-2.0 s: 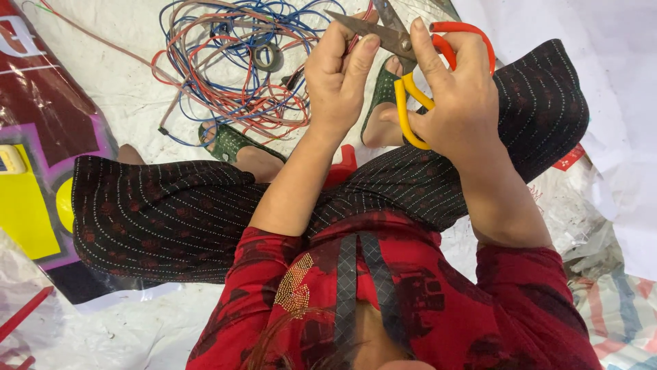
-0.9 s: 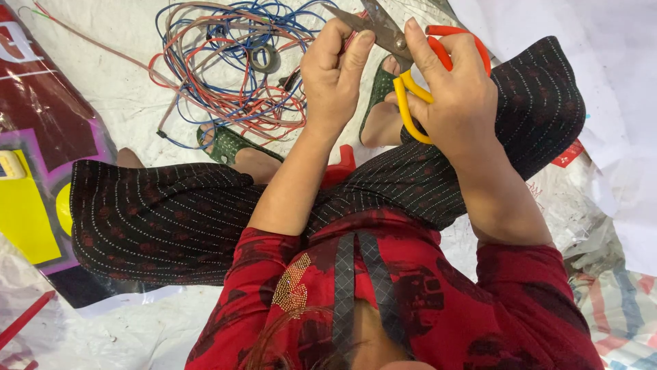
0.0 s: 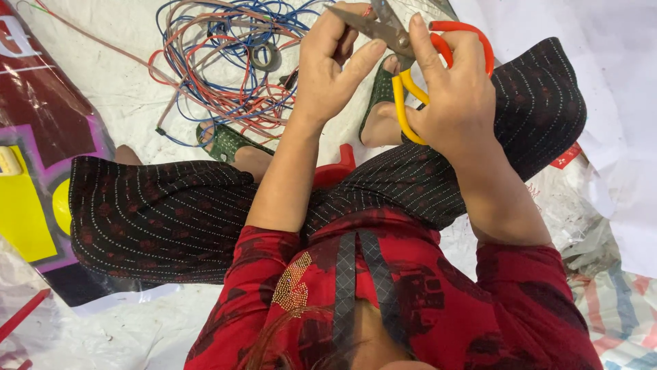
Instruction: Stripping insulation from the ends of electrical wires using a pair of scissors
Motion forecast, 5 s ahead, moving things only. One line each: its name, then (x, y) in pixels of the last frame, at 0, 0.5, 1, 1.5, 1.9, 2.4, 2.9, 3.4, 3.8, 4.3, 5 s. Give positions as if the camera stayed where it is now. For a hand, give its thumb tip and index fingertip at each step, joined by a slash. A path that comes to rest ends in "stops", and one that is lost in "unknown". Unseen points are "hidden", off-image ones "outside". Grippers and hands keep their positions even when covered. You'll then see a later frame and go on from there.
scissors with red and yellow handles: (403, 43) (405, 48) (432, 33) (408, 43) (406, 42) (406, 41) (407, 41) (409, 38) (411, 44) (406, 43) (516, 33)
thin red electrical wire: (347, 39) (352, 35) (363, 18) (356, 17) (351, 24) (347, 29) (349, 28) (349, 31) (367, 13) (358, 26) (419, 56)
left hand: (380, 48)/(375, 12) (362, 50)/(370, 33) (356, 31)/(372, 19) (350, 25)/(358, 12) (359, 35)/(367, 13) (368, 32)/(365, 25) (366, 33)/(364, 18) (369, 30)/(363, 24) (363, 34)/(373, 33) (364, 31)/(369, 28) (401, 69)/(421, 66)
right hand: (373, 106)/(412, 23) (394, 96)/(412, 31) (379, 106)/(447, 2) (372, 110)/(416, 22) (382, 96)/(412, 21) (381, 101)/(414, 23) (396, 83)/(415, 21) (388, 94)/(418, 21) (384, 90)/(424, 22) (392, 82)/(418, 24) (462, 71)/(507, 8)

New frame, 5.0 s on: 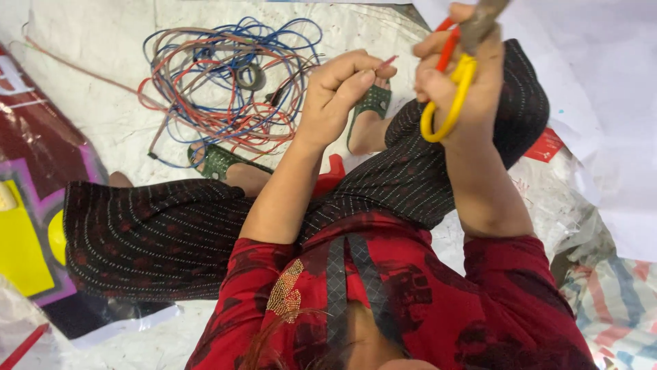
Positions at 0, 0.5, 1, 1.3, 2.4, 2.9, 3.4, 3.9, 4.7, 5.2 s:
scissors with red and yellow handles: (470, 36) (456, 62) (387, 48) (371, 54) (376, 53) (377, 52) (380, 51) (379, 50) (393, 44) (378, 52)
thin red electrical wire: (385, 64) (400, 87) (327, 27) (320, 25) (312, 45) (316, 36) (316, 45) (322, 43) (328, 27) (323, 43)
left hand: (369, 77)/(388, 73) (388, 89)/(402, 98) (327, 44)/(333, 30) (318, 45)/(326, 20) (333, 49)/(332, 28) (323, 46)/(320, 26) (340, 58)/(332, 19) (342, 49)/(333, 24) (338, 49)/(330, 23) (329, 47)/(336, 34)
right hand: (427, 74)/(458, 14) (415, 84)/(447, 33) (355, 122)/(390, 28) (356, 118)/(372, 39) (356, 108)/(379, 35) (355, 108)/(379, 34) (356, 99)/(387, 28) (355, 101)/(389, 27) (359, 99)/(402, 18) (360, 88)/(385, 32)

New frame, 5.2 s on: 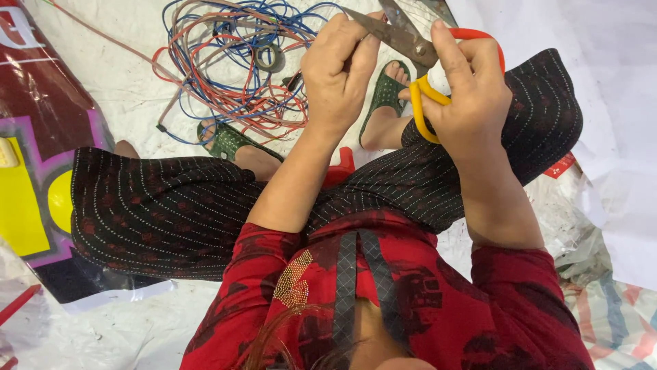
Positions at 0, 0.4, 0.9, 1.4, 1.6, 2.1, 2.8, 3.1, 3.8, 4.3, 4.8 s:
scissors with red and yellow handles: (421, 49) (429, 54) (499, 50) (483, 77) (485, 64) (493, 60) (492, 57) (484, 55) (501, 53) (505, 52) (522, 47)
thin red electrical wire: (370, 33) (384, 27) (434, 72) (434, 88) (434, 82) (443, 83) (430, 64) (443, 74) (451, 82) (443, 72) (445, 87)
left hand: (375, 38)/(385, 25) (375, 40)/(387, 27) (414, 84)/(429, 84) (419, 96)/(425, 90) (426, 97)/(426, 91) (436, 97)/(434, 94) (417, 71)/(423, 66) (434, 87)/(434, 85) (449, 94)/(443, 92) (433, 86)/(447, 68) (435, 98)/(449, 89)
right hand: (395, 84)/(435, 29) (402, 92)/(434, 39) (453, 89)/(493, 29) (445, 86)/(497, 40) (445, 86)/(493, 31) (448, 85)/(501, 28) (449, 84)/(515, 25) (441, 84)/(513, 23) (456, 85)/(520, 17) (455, 79)/(540, 20) (474, 79)/(523, 18)

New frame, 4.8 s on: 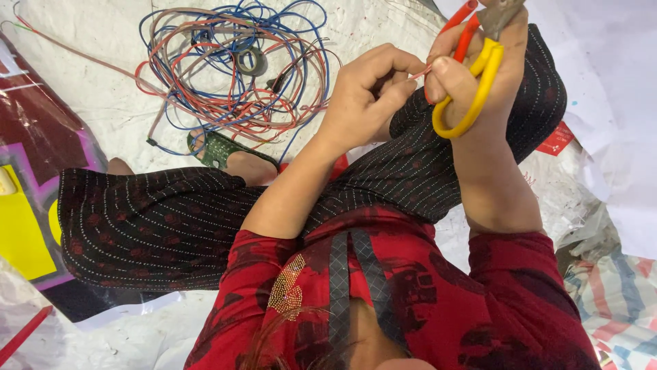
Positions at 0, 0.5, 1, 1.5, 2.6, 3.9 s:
scissors with red and yellow handles: (491, 25) (429, 37) (388, 41) (388, 44) (385, 42) (467, 35)
thin red electrical wire: (416, 75) (369, 13) (322, 32) (322, 34) (324, 35) (406, 79)
left hand: (408, 88)/(420, 77) (369, 44)/(376, 24) (342, 39)/(337, 16) (349, 36)/(338, 6) (347, 35)/(338, 31) (398, 85)/(392, 73)
right hand: (445, 63)/outside (366, 113)/outside (368, 101)/(390, 23) (373, 95)/(391, 21) (360, 114)/(390, 22) (419, 82)/(438, 18)

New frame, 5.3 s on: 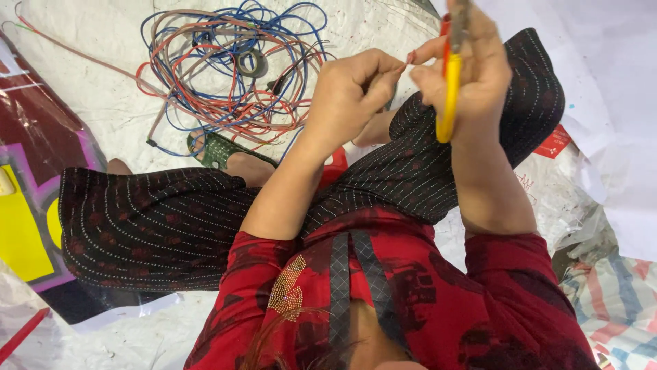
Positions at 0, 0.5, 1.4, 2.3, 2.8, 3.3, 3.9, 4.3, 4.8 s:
scissors with red and yellow handles: (455, 39) (488, 25) (403, 40) (404, 42) (404, 39) (403, 37) (403, 39) (403, 39) (402, 48)
thin red electrical wire: (404, 65) (419, 77) outside (335, 23) (335, 23) (337, 22) (360, 9) (362, 9) (341, 44)
left hand: (392, 78)/(399, 75) (409, 87)/(417, 83) (336, 20)/outside (359, 34)/outside (357, 32)/(350, 3) (358, 27)/(351, 3) (356, 27)/(368, 11) (353, 35)/(367, 23) (372, 50)/(368, 32)
right hand: (418, 76)/(461, 7) (437, 69)/outside (386, 100)/(407, 21) (382, 99)/(410, 25) (381, 94)/(409, 21) (382, 93)/(409, 20) (377, 89)/(412, 20) (385, 83)/(411, 20) (388, 87)/(408, 28)

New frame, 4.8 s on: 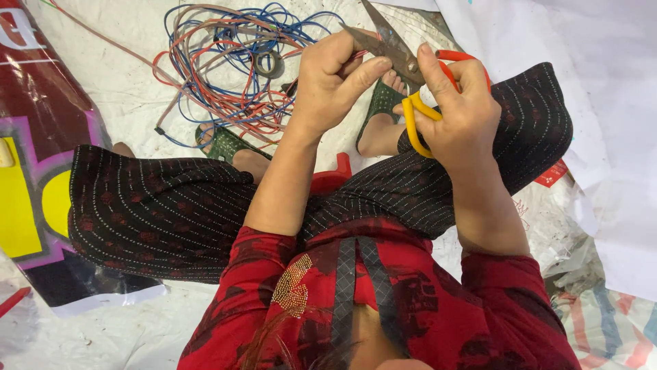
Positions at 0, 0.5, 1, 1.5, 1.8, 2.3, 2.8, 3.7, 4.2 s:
scissors with red and yellow handles: (413, 68) (412, 73) (405, 88) (402, 97) (419, 85) (406, 78) (498, 67) (490, 75) (487, 73)
thin red electrical wire: (358, 56) (356, 60) (357, 68) (368, 68) (372, 57) (374, 53) (406, 84) (433, 90) (426, 97)
left hand: (386, 65)/(385, 48) (386, 70)/(366, 73) (386, 84)/(369, 78) (363, 79)/(360, 81) (364, 70)/(367, 74) (364, 71)/(371, 71) (393, 86)/(401, 95) (423, 97)/(424, 100) (418, 106)/(415, 107)
right hand: (395, 102)/(421, 50) (390, 114)/(417, 56) (393, 134)/(405, 76) (405, 144)/(399, 90) (399, 146)/(418, 54) (374, 123)/(416, 48) (445, 98)/(483, 45) (448, 94)/(489, 41) (443, 99)/(480, 44)

